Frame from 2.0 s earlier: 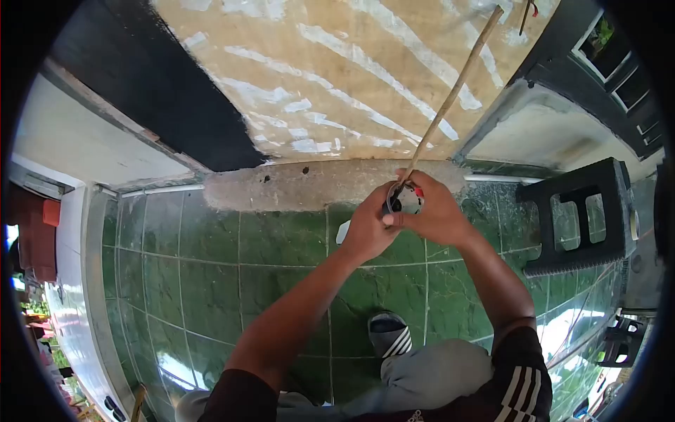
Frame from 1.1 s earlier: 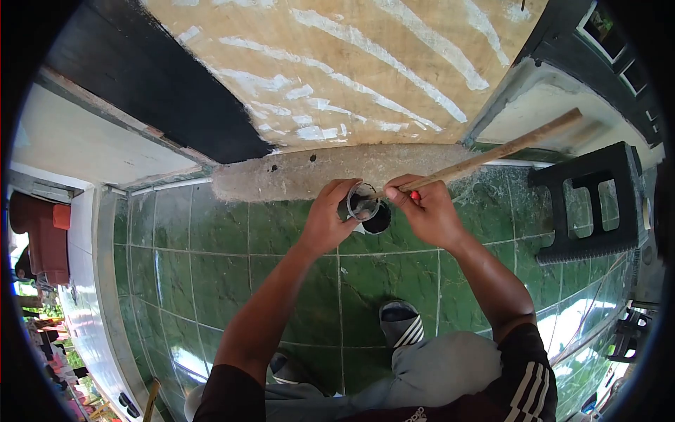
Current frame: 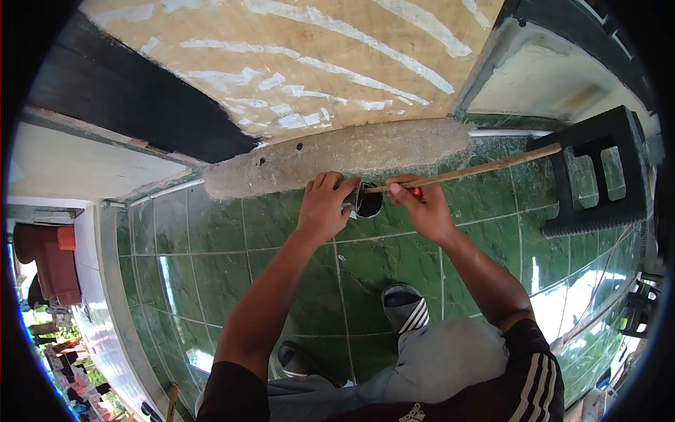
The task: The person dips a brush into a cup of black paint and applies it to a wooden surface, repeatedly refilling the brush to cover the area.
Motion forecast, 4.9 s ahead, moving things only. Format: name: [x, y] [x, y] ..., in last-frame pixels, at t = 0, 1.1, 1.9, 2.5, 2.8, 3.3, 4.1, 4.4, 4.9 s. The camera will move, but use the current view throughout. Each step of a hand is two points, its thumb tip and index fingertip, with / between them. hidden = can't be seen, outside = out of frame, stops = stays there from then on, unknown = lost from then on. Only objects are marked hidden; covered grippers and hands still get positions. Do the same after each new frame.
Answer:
clear plastic cup: [351, 197] [370, 198] [367, 201] [366, 199] [365, 199] [359, 199] [417, 189] [430, 198] [482, 178]
long wooden stick: [464, 172] [455, 191] [467, 198] [471, 199] [472, 194] [472, 190] [508, 118] [497, 118] [528, 116]
red-tipped paintbrush: [416, 193] [421, 226] [432, 221] [438, 219] [438, 217] [439, 214] [466, 171] [466, 179] [489, 165]
left hand: [347, 208]/[358, 179] [355, 208]/[371, 182] [352, 208]/[367, 185] [350, 209]/[361, 184] [352, 210]/[360, 183] [348, 210]/[352, 183] [416, 206]/[408, 177] [436, 214]/[424, 184] [487, 191]/[474, 165]
right hand: [394, 186]/[389, 182] [419, 190]/[410, 191] [417, 201]/[412, 198] [424, 201]/[418, 199] [427, 198]/[420, 196] [425, 194]/[419, 192] [440, 167]/[441, 160] [445, 173]/[447, 170] [492, 157]/[495, 160]

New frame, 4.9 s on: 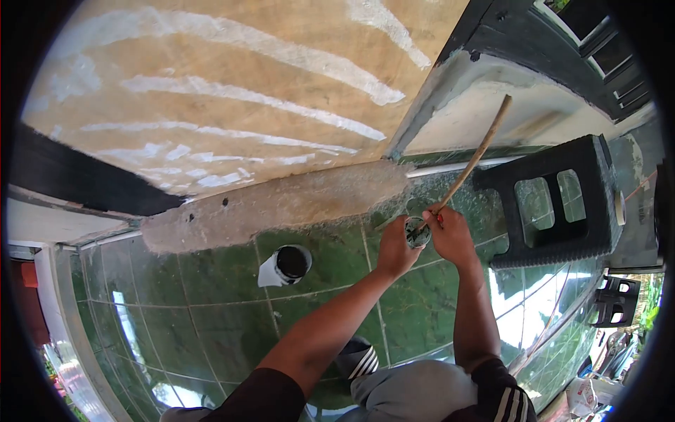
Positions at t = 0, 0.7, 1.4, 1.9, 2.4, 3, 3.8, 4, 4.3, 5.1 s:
clear plastic cup: [417, 232] [430, 217] [430, 222] [428, 229] [443, 221] [425, 228] hidden hidden hidden hidden
long wooden stick: [472, 164] [471, 146] [468, 151] [456, 157] [467, 154] stops
red-tipped paintbrush: [421, 227] [449, 200] [453, 193] [453, 196] [461, 191] [485, 211] [241, 304] [192, 317] [162, 331] [175, 330]
cup of black paint with white handle: [290, 265] [290, 265] [290, 265] [290, 265] [290, 265] [290, 265] [273, 271] [218, 296] [177, 329] [190, 322]
left hand: [423, 244]/[408, 218] [435, 229]/[420, 201] [419, 259]/[393, 213] [411, 271]/[385, 228] [399, 276]/[379, 235] [383, 300]/[371, 275] [252, 274]/[260, 269] [196, 303]/[208, 294] [163, 340]/[173, 329] [178, 332]/[189, 324]
right hand: [427, 214]/[431, 214] [436, 197]/[443, 187] [437, 187]/[455, 174] [441, 186]/[445, 180] [453, 181]/[460, 177] [494, 194]/[508, 165] [248, 313]/[243, 298] [197, 325]/[197, 314] [161, 340]/[165, 330] [176, 334]/[176, 329]

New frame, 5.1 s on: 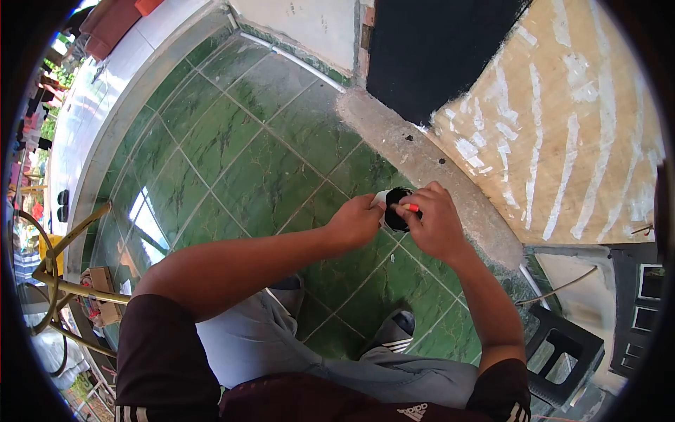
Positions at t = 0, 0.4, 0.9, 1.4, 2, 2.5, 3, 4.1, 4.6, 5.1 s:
red-tipped paintbrush: [406, 207] [413, 209] [407, 213] [407, 211] [410, 216] [407, 218] [406, 217] [420, 207] [442, 204] [435, 190]
cup of black paint with white handle: [395, 209] [397, 211] [398, 210] [397, 211] [396, 214] [396, 213] [396, 215] [401, 193] stops
left hand: [383, 205]/[384, 207] [384, 205]/[383, 208] [384, 204]/[383, 209] [383, 206]/[383, 210] [381, 208]/[380, 217] [382, 207]/[379, 215] [383, 209]/[379, 216] [381, 186]/[379, 195] stops
right hand: [405, 210]/[407, 207] [409, 215]/[412, 211] [404, 216]/[408, 215] [406, 215]/[409, 214] [406, 218]/[410, 218] [404, 221]/[408, 217] [402, 220]/[407, 220] [428, 220]/[428, 210] [466, 218]/[459, 209] [456, 185]/[454, 186]

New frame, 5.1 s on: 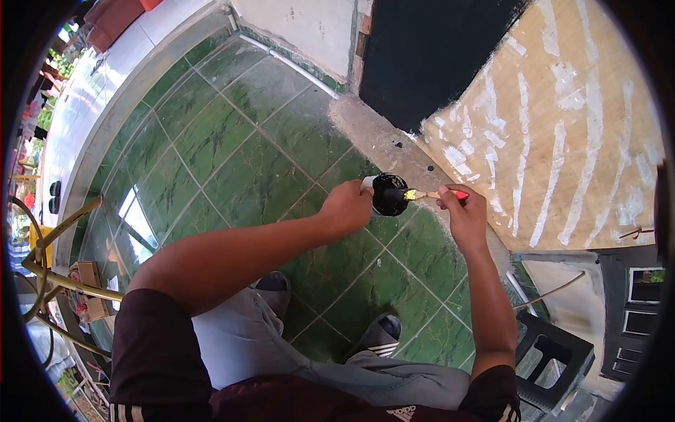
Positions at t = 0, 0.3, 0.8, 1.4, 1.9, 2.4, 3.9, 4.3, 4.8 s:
red-tipped paintbrush: [422, 194] [450, 191] [434, 193] [476, 131] hidden [494, 84] outside [509, 2] hidden
cup of black paint with white handle: [388, 196] [386, 191] [389, 186] [415, 147] [417, 156] [415, 164] [424, 174] stops
left hand: [369, 188]/[367, 195] [365, 186]/[363, 192] [369, 178]/[366, 185] [400, 135]/[399, 141] [404, 149]/[406, 156] [405, 151]/[403, 158] [416, 161]/[413, 168] stops
right hand: [442, 189]/[440, 191] [472, 187]/[469, 188] [450, 188]/[448, 189] [483, 133]/[487, 133] unknown

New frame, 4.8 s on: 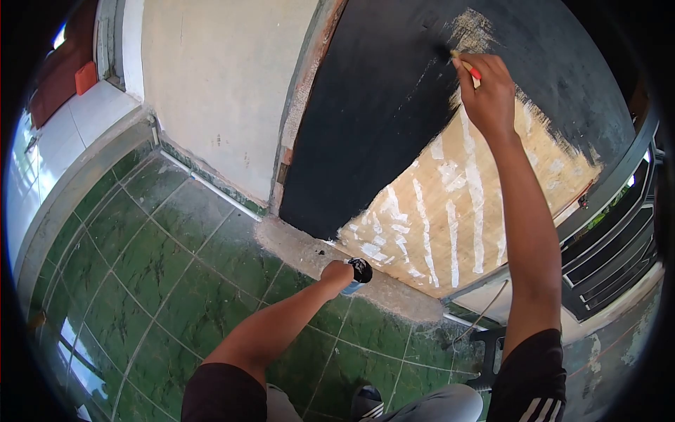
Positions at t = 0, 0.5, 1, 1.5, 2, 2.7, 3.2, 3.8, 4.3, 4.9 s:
red-tipped paintbrush: [459, 61] [420, 110] [394, 151] [415, 106] [444, 70] [433, 80] [365, 177] [351, 196] [363, 188] [377, 164]
cup of black paint with white handle: [358, 274] [359, 275] [359, 273] [358, 274] [359, 274] [359, 274] [358, 274] [349, 272] [348, 272] [343, 273]
left hand: [346, 268]/[348, 271] [349, 266]/[348, 271] [347, 269]/[349, 271] [349, 267]/[347, 272] [348, 269]/[350, 271] [347, 269]/[348, 271] [346, 268]/[347, 273] [338, 272]/[338, 275] stops
right hand: [456, 65]/[460, 63] [420, 114]/[416, 112] [402, 175]/[393, 165] [424, 133]/[412, 118] [448, 78]/[441, 71] [432, 79]/[427, 80] [375, 194]/[371, 196] [354, 212]/[351, 212] [364, 209]/[361, 208] [375, 192]/[372, 190]

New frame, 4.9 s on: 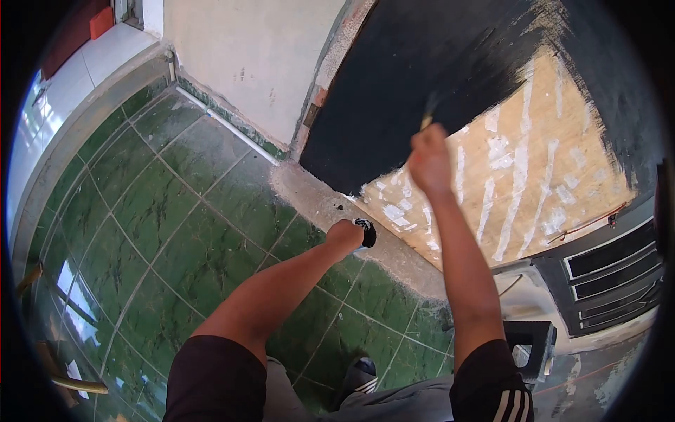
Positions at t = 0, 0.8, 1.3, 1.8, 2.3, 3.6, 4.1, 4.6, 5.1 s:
red-tipped paintbrush: [427, 120] [390, 176] [374, 152] [373, 166] [437, 121] [547, 21] [540, 30] [397, 161] [440, 126]
right hand: [420, 151]/[417, 148] [397, 174]/[395, 176] [380, 168]/[377, 168] [378, 181]/[375, 179] [432, 152]/[426, 149] [540, 47]/[535, 38] [535, 45]/[531, 42] [404, 174]/[401, 176] [437, 153]/[433, 152]

